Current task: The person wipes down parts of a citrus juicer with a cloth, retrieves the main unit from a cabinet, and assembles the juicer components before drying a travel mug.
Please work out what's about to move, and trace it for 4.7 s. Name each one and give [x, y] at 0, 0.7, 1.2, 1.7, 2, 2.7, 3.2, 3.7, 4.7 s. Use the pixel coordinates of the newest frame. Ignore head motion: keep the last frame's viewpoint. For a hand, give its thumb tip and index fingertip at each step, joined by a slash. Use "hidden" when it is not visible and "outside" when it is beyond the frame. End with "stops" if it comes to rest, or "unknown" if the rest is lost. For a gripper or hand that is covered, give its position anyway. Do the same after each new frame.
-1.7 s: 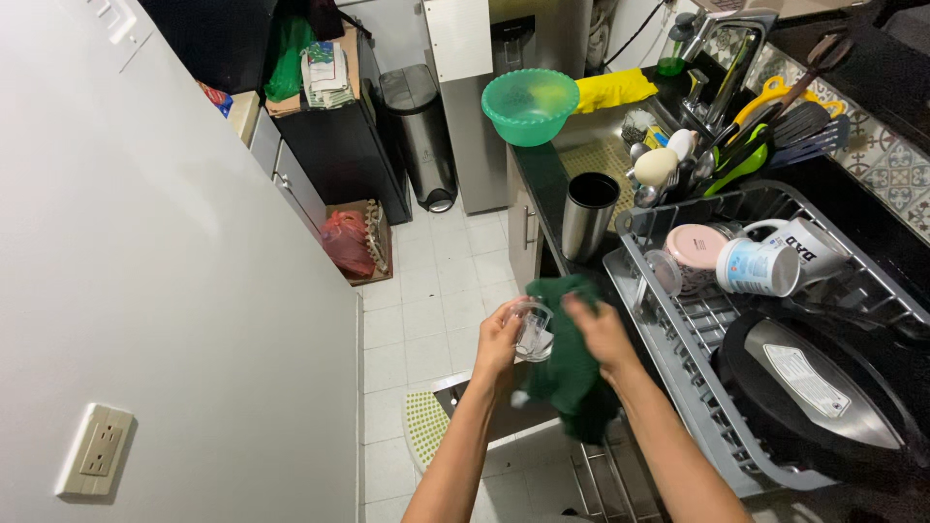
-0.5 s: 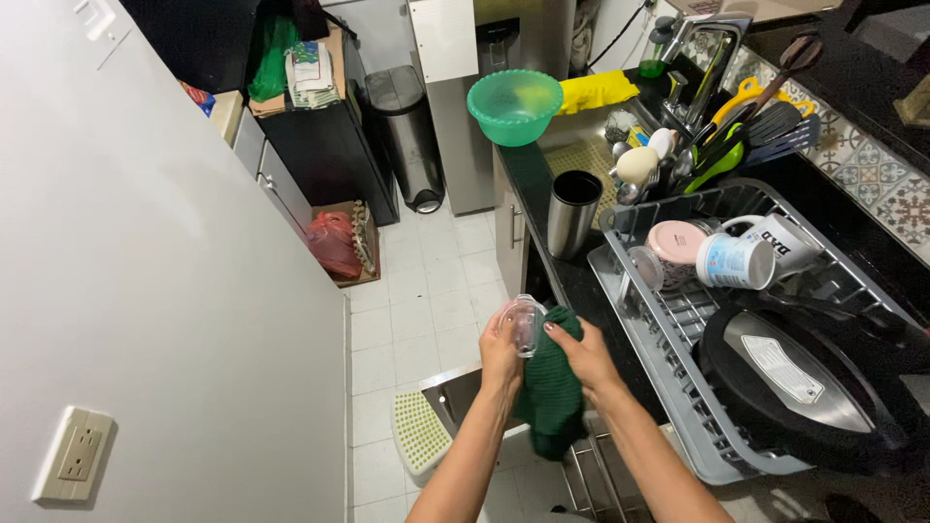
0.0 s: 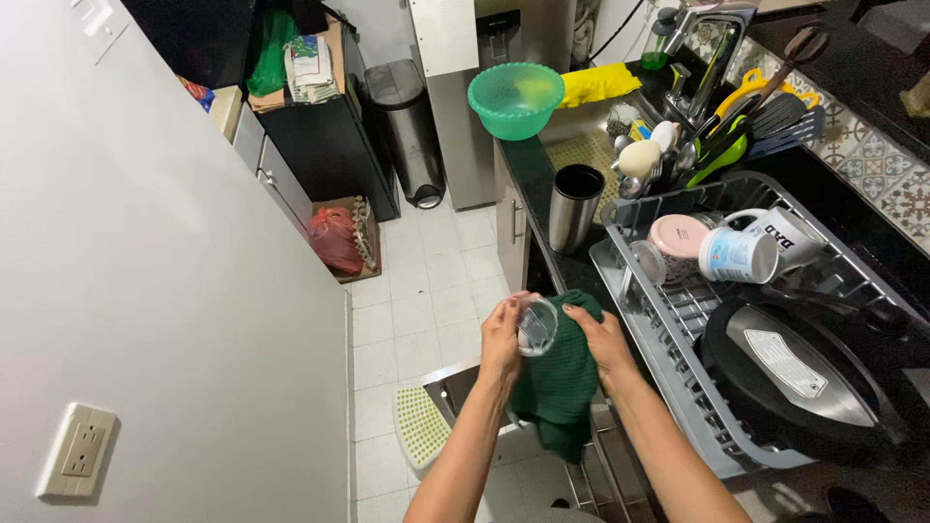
clear plastic mug lid: [535, 325] [552, 309] [565, 301] [552, 312] [531, 307] [544, 333] [539, 328] [541, 330] [551, 348]
dark green cloth: [561, 375] [561, 380] [574, 375] [569, 377] [582, 348] [580, 350] [591, 366] [587, 354] [592, 377]
left hand: [513, 298]/[523, 290] [548, 321]/[515, 293] [539, 361]/[558, 355] [528, 297]/[535, 280] [509, 293]/[514, 287] [526, 293]/[528, 312] [514, 293]/[524, 312] [521, 291]/[528, 311] [529, 309]/[534, 333]
right hand: [561, 309]/[562, 313] [557, 311]/[566, 311] [577, 300]/[584, 306] [573, 301]/[575, 306] [609, 286]/[609, 295] [550, 297]/[555, 292] [565, 312]/[569, 311] [555, 300]/[559, 295] [570, 316]/[577, 318]

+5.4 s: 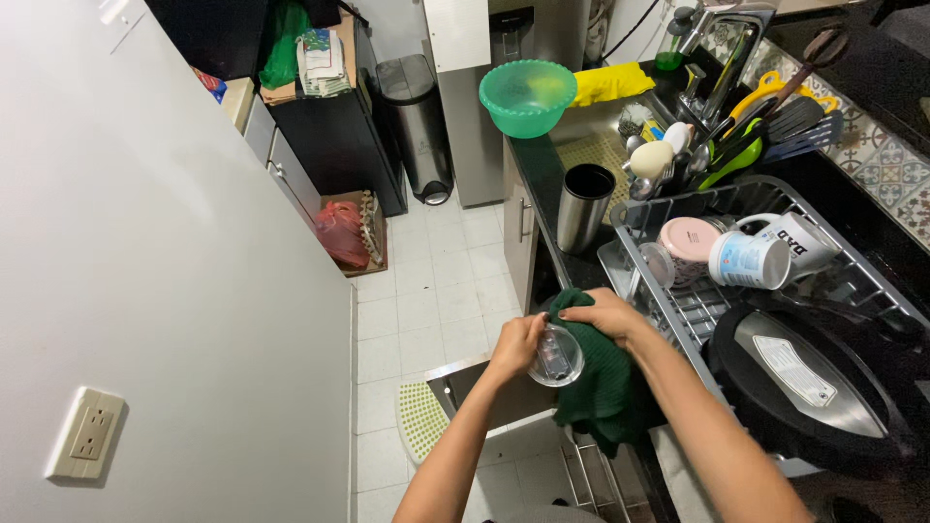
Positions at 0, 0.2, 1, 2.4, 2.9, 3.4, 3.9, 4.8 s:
clear plastic mug lid: [555, 356] [547, 347] [558, 315] [578, 279] [588, 287] [594, 274] [582, 277] [588, 285]
dark green cloth: [599, 375] [577, 373] [582, 355] [695, 320] [719, 308] stops
left hand: [542, 315]/[541, 336] [531, 309]/[531, 334] [534, 306]/[541, 310] [550, 289]/[560, 282] [563, 299]/[573, 290] [568, 283]/[578, 277] [566, 281]/[575, 264] [568, 284]/[574, 257]
right hand: [561, 316]/[566, 311] [565, 316]/[572, 314] [589, 305]/[601, 305] [681, 287]/[709, 245] [609, 273]/[602, 263] [628, 250]/[618, 259] [595, 291]/[608, 252] [590, 297]/[597, 254]

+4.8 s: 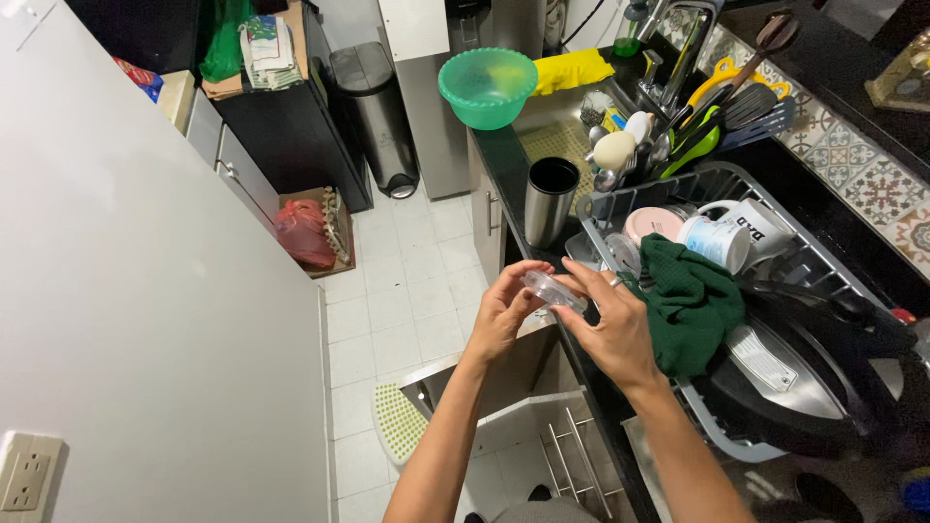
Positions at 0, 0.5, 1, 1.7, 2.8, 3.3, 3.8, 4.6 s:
clear plastic mug lid: [554, 292] [551, 301] [556, 272] [544, 163] [542, 170] [537, 180] [579, 384] outside
stainless steel travel mug: [551, 202] [551, 202] [551, 202] [540, 202] [545, 205] [534, 219] [569, 442] outside
left hand: [534, 291]/[539, 261] [535, 297]/[536, 279] [540, 261]/[542, 261] [554, 207]/[515, 160] [567, 204]/[538, 176] [559, 220]/[523, 171] [578, 439]/[556, 357] outside
right hand: [556, 305]/[561, 261] [555, 302]/[556, 274] [562, 262]/[563, 234] [537, 191]/[542, 140] [525, 174]/[544, 161] [540, 164]/[534, 151] [587, 392]/[601, 361] outside

